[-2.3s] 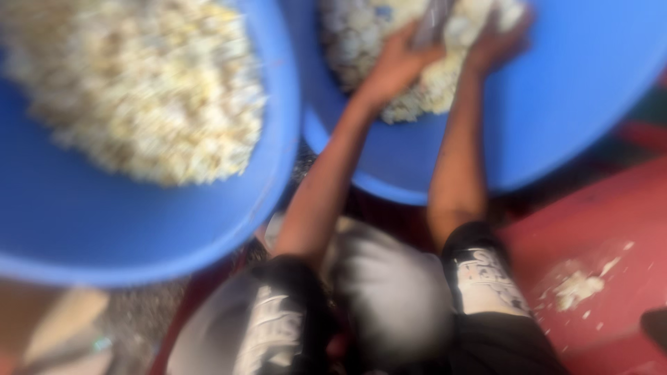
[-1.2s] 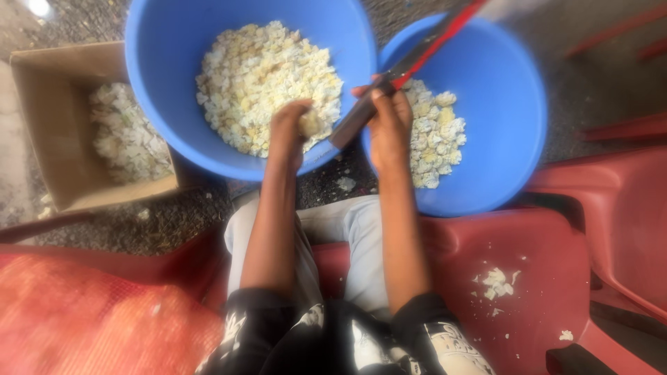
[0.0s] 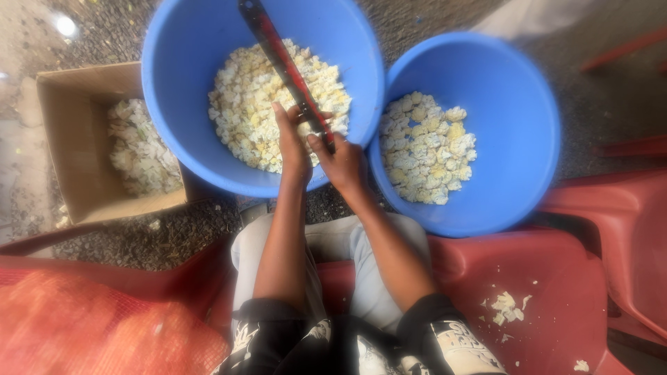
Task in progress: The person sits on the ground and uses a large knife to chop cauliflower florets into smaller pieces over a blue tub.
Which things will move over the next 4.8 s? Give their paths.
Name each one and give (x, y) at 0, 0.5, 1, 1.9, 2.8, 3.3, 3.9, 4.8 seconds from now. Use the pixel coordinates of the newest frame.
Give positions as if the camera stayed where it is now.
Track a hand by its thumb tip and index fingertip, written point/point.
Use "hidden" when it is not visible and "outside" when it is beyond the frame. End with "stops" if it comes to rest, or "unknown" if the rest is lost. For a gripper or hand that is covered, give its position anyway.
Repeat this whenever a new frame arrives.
large red and black knife: (292, 78) (318, 79) (122, 114) (260, 98) (257, 104) (257, 118) (268, 70) (288, 68)
cauliflower floret: (311, 130) (302, 131) (271, 122) (283, 126) (287, 136) (286, 138) (289, 123) (299, 121)
left hand: (275, 108)/(315, 108) (254, 110)/(301, 114) (276, 113)/(272, 110) (260, 102)/(280, 109) (274, 113)/(279, 113) (267, 116)/(281, 137) (282, 113)/(281, 117) (295, 114)/(311, 113)
right hand: (310, 139)/(320, 149) (340, 137)/(326, 161) (202, 185)/(209, 204) (299, 164)/(309, 152) (293, 168)/(303, 159) (303, 163)/(308, 127) (295, 143)/(307, 113) (302, 136)/(316, 116)

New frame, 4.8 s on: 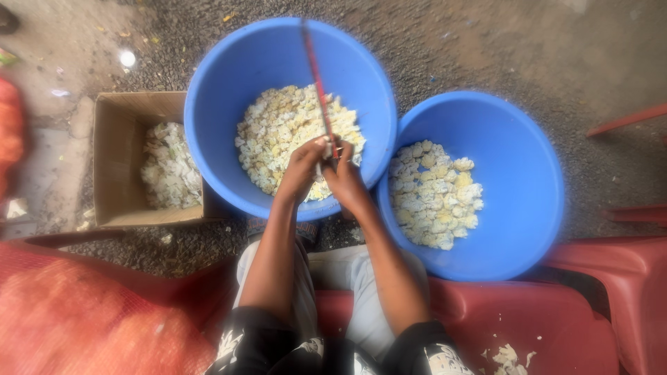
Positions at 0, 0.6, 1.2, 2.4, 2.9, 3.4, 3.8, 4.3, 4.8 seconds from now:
large red and black knife: (321, 102) (316, 103) (365, 110) (410, 98) (414, 81) (302, 99) (302, 103) (292, 104) (303, 114)
cauliflower floret: (326, 149) (308, 144) (314, 143) hidden hidden hidden hidden hidden hidden
cauliflower floret: hidden hidden hidden (326, 148) (330, 131) (301, 145) (308, 147) stops
left hand: (323, 142)/(337, 143) (293, 142)/(303, 139) (296, 133)/(324, 137) (335, 150)/(320, 143) (340, 135)/(325, 136) (282, 135)/(302, 127) (278, 128)/(302, 133) (275, 122)/(316, 136) (285, 121)/(319, 142)
right hand: (327, 163)/(340, 146) (318, 169)/(340, 137) (339, 151)/(358, 137) (392, 136)/(408, 123) (384, 125)/(399, 117) (296, 161)/(318, 154) (301, 153)/(325, 153) (310, 159)/(318, 144) (329, 157)/(323, 180)

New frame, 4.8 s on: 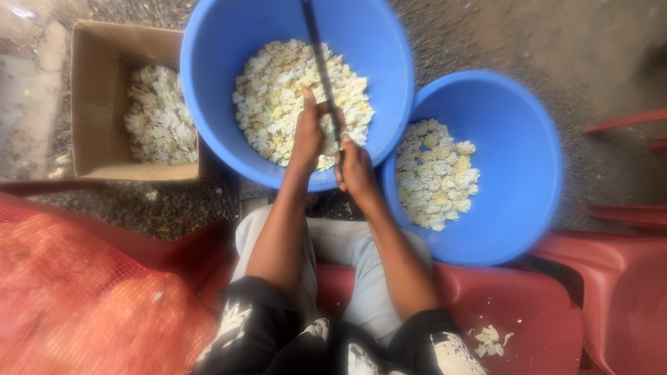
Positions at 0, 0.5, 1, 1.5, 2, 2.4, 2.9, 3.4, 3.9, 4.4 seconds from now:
large red and black knife: (326, 89) (232, 125) (347, 95) (316, 91) (313, 101) (387, 86) (364, 79) (361, 79) (412, 96) (382, 89)
cauliflower floret: (328, 129) (328, 119) (336, 126) (337, 134) (329, 138) (369, 129) (369, 131) (364, 133) (359, 118) (367, 132)
left hand: (308, 95)/(338, 122) (296, 114)/(329, 96) (303, 91)/(339, 107) (341, 110)/(342, 117) (327, 103)/(335, 112) (359, 123)/(352, 116) (357, 138)/(360, 117) (361, 127)/(359, 109) (354, 116)/(366, 109) (369, 136)/(369, 124)
right hand: (348, 139)/(339, 163) (268, 131)/(268, 182) (349, 166)/(369, 136) (334, 171)/(361, 133) (356, 151)/(359, 118) (368, 136)/(377, 120) (367, 144)/(384, 122) (364, 154)/(382, 123) (378, 137)/(384, 123) (366, 148)/(381, 124)

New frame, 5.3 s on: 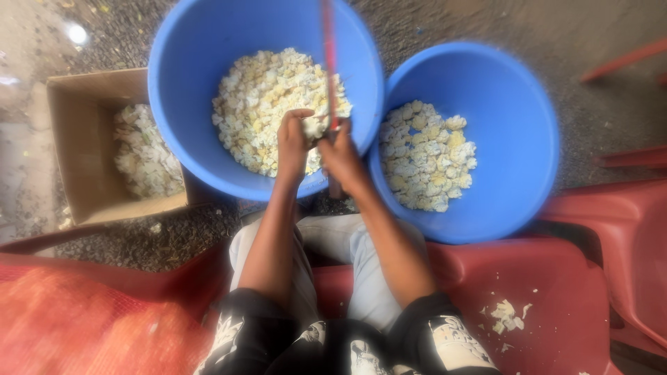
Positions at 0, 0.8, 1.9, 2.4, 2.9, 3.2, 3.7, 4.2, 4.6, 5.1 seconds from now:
large red and black knife: (330, 83) (320, 84) (272, 94) (300, 93) (279, 98) (276, 107) (270, 123) (480, 145) (472, 157) (495, 143)
cauliflower floret: (315, 126) (304, 126) (304, 125) (295, 121) hidden hidden hidden hidden hidden hidden
left hand: (297, 119)/(312, 116) (274, 104)/(309, 114) (297, 113)/(311, 118) (286, 109)/(288, 95) (298, 114)/(290, 97) (293, 122)/(281, 102) (247, 135)/(238, 133) (437, 185)/(438, 174) (434, 180)/(439, 174) (451, 176)/(443, 169)
right hand: (319, 141)/(330, 125) (310, 146)/(320, 119) (317, 141)/(327, 102) (300, 159)/(307, 127) (290, 170)/(312, 123) (287, 172)/(295, 142) (309, 161)/(313, 125) (462, 166)/(463, 172) (443, 176)/(444, 183) (488, 162)/(498, 162)

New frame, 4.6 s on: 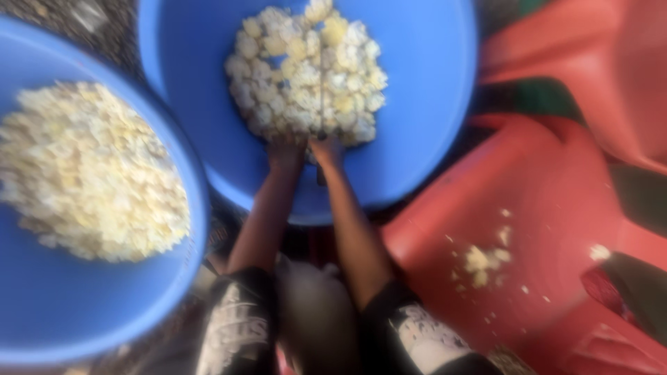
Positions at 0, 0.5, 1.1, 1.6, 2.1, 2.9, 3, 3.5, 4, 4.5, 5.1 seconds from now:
large red and black knife: (321, 89) (330, 55) (345, 29) (119, 223) outside (25, 297) (28, 289) (22, 327) outside outside (7, 363)
cauliflower floret: hidden hidden hidden (128, 267) (80, 354) (72, 341) (72, 342) (72, 328) (45, 346) outside (54, 350)
left hand: (300, 148)/(304, 134) (319, 124)/(309, 122) (318, 134)/(311, 111) (161, 220)/(125, 226) (51, 360)/(92, 315) outside/(84, 302) outside/(88, 303) outside/(76, 306) outside/(48, 324) outside/(18, 333) (6, 351)/(32, 322)
right hand: (308, 135)/(319, 138) (341, 81)/(350, 73) (340, 46)/(350, 33) (135, 266)/(132, 246) outside/(42, 343) (76, 361)/(115, 319) (79, 351)/(116, 307) (78, 350)/(105, 330) outside (94, 367)/(45, 341) (88, 356)/(27, 342)

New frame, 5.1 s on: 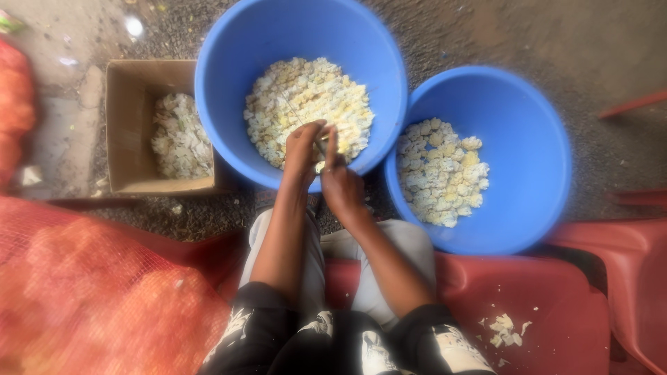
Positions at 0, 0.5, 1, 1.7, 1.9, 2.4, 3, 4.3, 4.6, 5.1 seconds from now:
large red and black knife: (311, 130) (304, 105) (294, 118) (293, 118) (331, 94) (324, 98) (341, 92) (353, 94) (315, 101) (292, 114)
cauliflower floret: (320, 146) (318, 144) (316, 153) (314, 152) (327, 136) (334, 138) (318, 136) (327, 134) (319, 127) (314, 148)
left hand: (318, 125)/(324, 125) (316, 120)/(325, 118) (324, 132)/(327, 122) (309, 120)/(317, 126) (314, 118)/(329, 122) (333, 133)/(335, 121) (315, 124)/(298, 107) (316, 118)/(336, 125) (303, 112)/(323, 119) (304, 118)/(317, 133)
right hand: (326, 164)/(339, 131) (331, 165)/(339, 131) (322, 172)/(338, 133) (335, 157)/(335, 124) (335, 148)/(340, 129) (343, 148)/(355, 118) (328, 146)/(343, 132) (351, 141)/(360, 129) (332, 154)/(338, 142) (332, 147)/(337, 139)

